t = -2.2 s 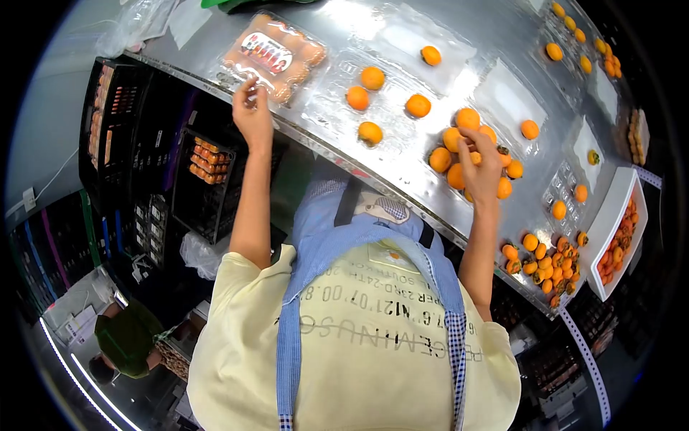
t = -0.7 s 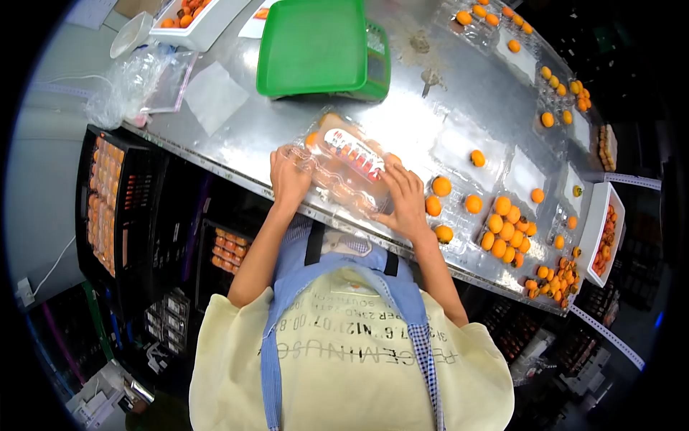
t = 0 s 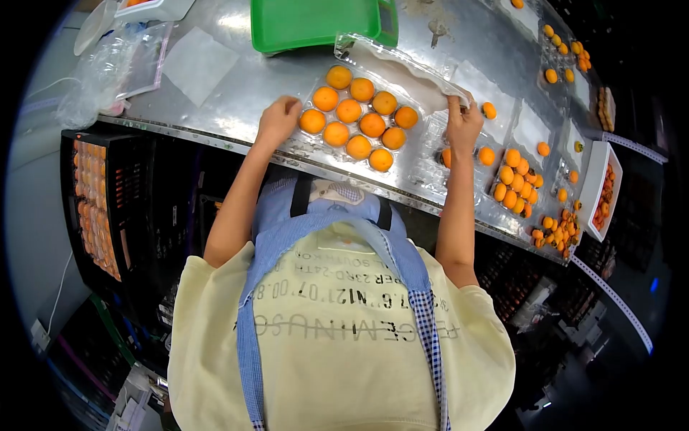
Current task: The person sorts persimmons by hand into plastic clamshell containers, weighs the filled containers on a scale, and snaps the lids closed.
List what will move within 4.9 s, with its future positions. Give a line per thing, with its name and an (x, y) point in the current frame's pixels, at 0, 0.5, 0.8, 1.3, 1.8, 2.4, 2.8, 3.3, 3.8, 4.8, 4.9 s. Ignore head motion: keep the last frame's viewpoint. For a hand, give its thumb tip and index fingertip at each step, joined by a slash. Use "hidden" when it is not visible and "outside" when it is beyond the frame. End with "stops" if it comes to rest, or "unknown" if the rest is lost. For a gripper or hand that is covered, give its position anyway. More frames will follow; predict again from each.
clear labeled clamshell container of persimmons: (364, 110) (366, 111) (371, 105) (346, 55) outside outside outside outside outside outside outside
orange persimmon: (380, 159) (374, 165) (370, 170) (348, 144) (303, 36) (312, 28) (301, 21) stops
orange persimmon: (348, 110) (353, 115) (354, 114) (329, 68) outside outside outside stops
yellow-orange persimmon: (384, 102) (386, 108) (391, 110) (375, 58) outside outside stops
left hand: (299, 100)/(295, 99) (305, 112)/(305, 116) (301, 107)/(301, 110) (256, 58)/(260, 64) outside outside outside (221, 4)/(225, 2) outside (221, 1)/outside (221, 0)/outside
right hand: (450, 94)/(452, 87) (464, 101)/(464, 93) (495, 98)/(493, 95) (515, 11)/(515, 11) outside outside outside (350, 5)/outside outside (305, 30)/outside (305, 31)/outside

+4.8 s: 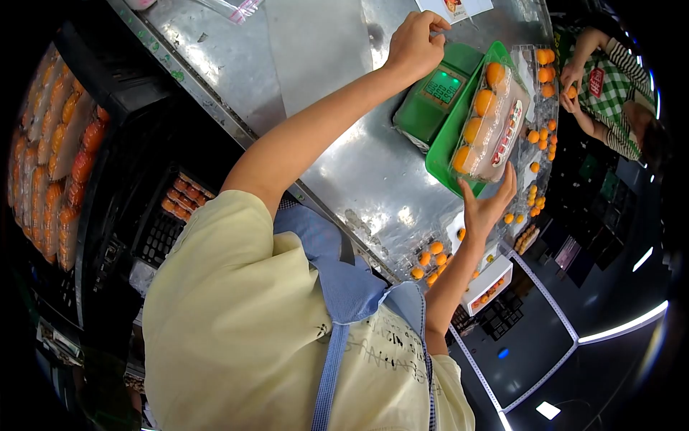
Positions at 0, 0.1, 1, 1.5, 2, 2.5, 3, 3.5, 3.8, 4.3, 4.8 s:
clear labeled clamshell container of persimmons: (491, 121) (491, 121) (514, 156) (517, 152) (521, 170) (508, 157) (502, 142) (504, 145) (508, 156) (506, 151) (507, 149)
orange persimmon: (464, 159) (464, 159) (464, 159) (462, 159) (483, 173) (443, 277) (430, 269) stops
orange persimmon: hidden hidden hidden hidden (455, 269) (455, 269) (455, 269) (455, 269) (455, 268) (471, 291) (474, 294)
left hand: (442, 39)/(444, 29) (443, 41)/(445, 30) (554, 160)/(560, 163) (562, 169)/(565, 170) (564, 160)/(565, 166) (562, 145)/(563, 154) (558, 131)/(561, 138) (558, 136)/(561, 142) (559, 146)/(561, 153) (559, 140)/(560, 147) (558, 136)/(559, 145)
right hand: (461, 180)/(509, 163) (460, 179)/(507, 161) (527, 202)/(547, 210) (465, 181)/(494, 168) (488, 192)/(500, 194) (448, 281)/(450, 282) (435, 275)/(437, 273) (452, 269)/(461, 268) (451, 269)/(459, 266) (471, 298)/(474, 287) (475, 299)/(481, 285)

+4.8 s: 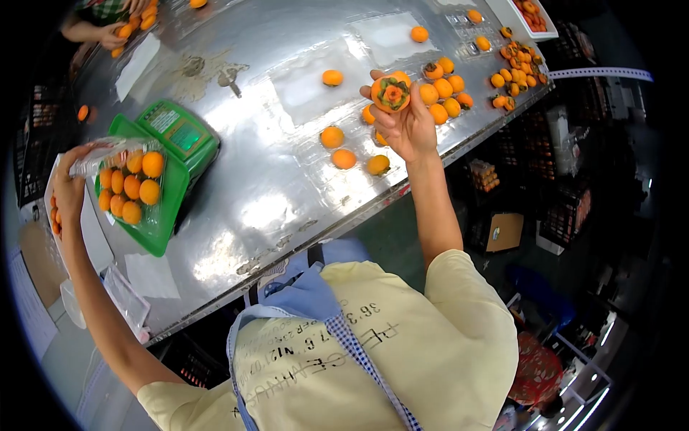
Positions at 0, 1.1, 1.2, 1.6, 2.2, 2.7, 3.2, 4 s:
clear labeled clamshell container of persimmons: (126, 178) (122, 188) (123, 188) (121, 190) (116, 193) (116, 196) (115, 205) (113, 196)
orange persimmon: (391, 93) (277, 169) (278, 171) (262, 173) (137, 223) (147, 220) stops
left hand: (80, 170)/(85, 149) (90, 172)/(86, 160) (90, 172)/(86, 159) (89, 173)/(87, 161) (87, 157)/(88, 144) (86, 159)/(85, 153) (84, 181)/(84, 175) (79, 147)/(81, 137)
right hand: (417, 81)/(374, 73) (283, 161)/(263, 145) (285, 163)/(261, 149) (255, 182)/(243, 152) (141, 242)/(120, 221) (150, 226)/(131, 225) (143, 239)/(132, 239) (120, 185)/(111, 171)

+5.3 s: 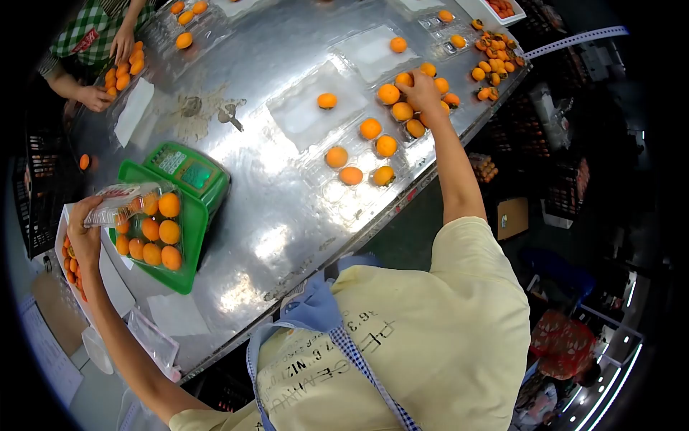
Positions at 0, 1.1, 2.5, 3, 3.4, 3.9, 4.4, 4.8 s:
clear labeled clamshell container of persimmons: (144, 224) (143, 227) (146, 222) (147, 222) (146, 224) (144, 226) (144, 230) (137, 246)
orange persimmon: (389, 94) (365, 98) (426, 154) stops
orange persimmon: (429, 93) (429, 93) (429, 93) (430, 94) (435, 92) (390, 127) (292, 197) (175, 275)
left hand: (95, 215)/(95, 200) (97, 224)/(97, 204) (96, 227)/(96, 207) (97, 226)/(97, 207) (94, 231)/(97, 207) (91, 236)/(96, 207) (99, 222)/(99, 202) (100, 229)/(99, 218)
right hand: (397, 83)/(409, 74) (361, 112)/(375, 80) (442, 104)/(450, 95) (431, 99)/(430, 83) (432, 98)/(443, 80) (414, 120)/(377, 108) (321, 168)/(280, 195) (179, 291)/(170, 253)

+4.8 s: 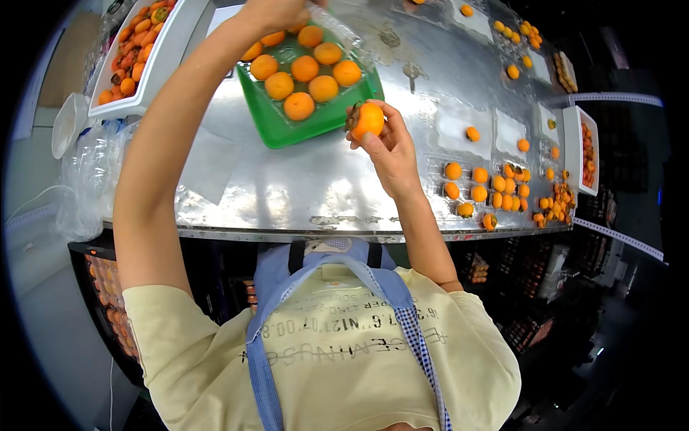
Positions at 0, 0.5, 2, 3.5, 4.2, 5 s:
clear labeled clamshell container of persimmons: (301, 62) (292, 59) (223, 95) (272, 60) (280, 36) (298, 33)
orange persimmon: (367, 121) (300, 66) hidden (291, 49) stops
left hand: (296, 10)/(308, 5) outside (200, 75)/(188, 55) (265, 21)/outside outside outside
right hand: (364, 135)/(367, 103) (285, 84)/(308, 49) (277, 185)/(266, 182) (336, 45)/(332, 30) (272, 89)/(269, 69) (244, 57)/(252, 44)

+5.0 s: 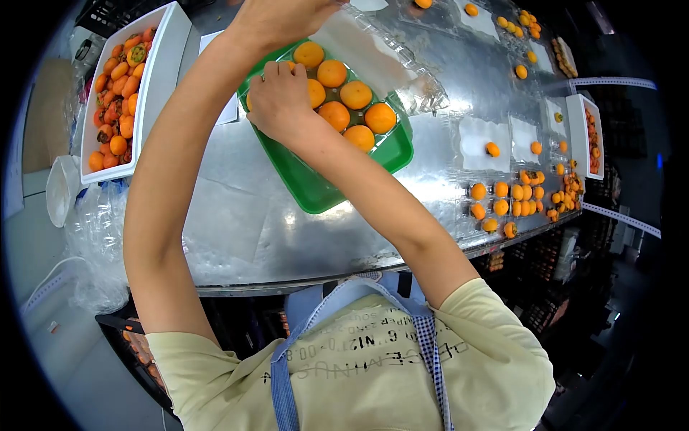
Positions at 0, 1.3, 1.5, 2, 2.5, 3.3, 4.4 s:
clear labeled clamshell container of persimmons: (336, 92) (348, 101) (346, 101) (327, 101) (315, 101) stops
yellow-orange persimmon: (356, 95) (349, 103) (395, 186) (464, 215) stops
yellow-orange persimmon: (490, 225) (490, 225) (490, 225) (490, 225) (491, 230) (497, 233) (508, 232)
left hand: (336, 4)/(337, 1) outside outside (297, 1)/outside (277, 14)/(306, 2) (255, 20)/(283, 5) (263, 21)/(291, 8)
right hand: (256, 107)/(262, 89) (350, 126)/(370, 95) (408, 205)/(396, 183) (466, 223)/(479, 211) (489, 233)/(499, 226) (488, 236)/(502, 227) (514, 197)/(527, 191)

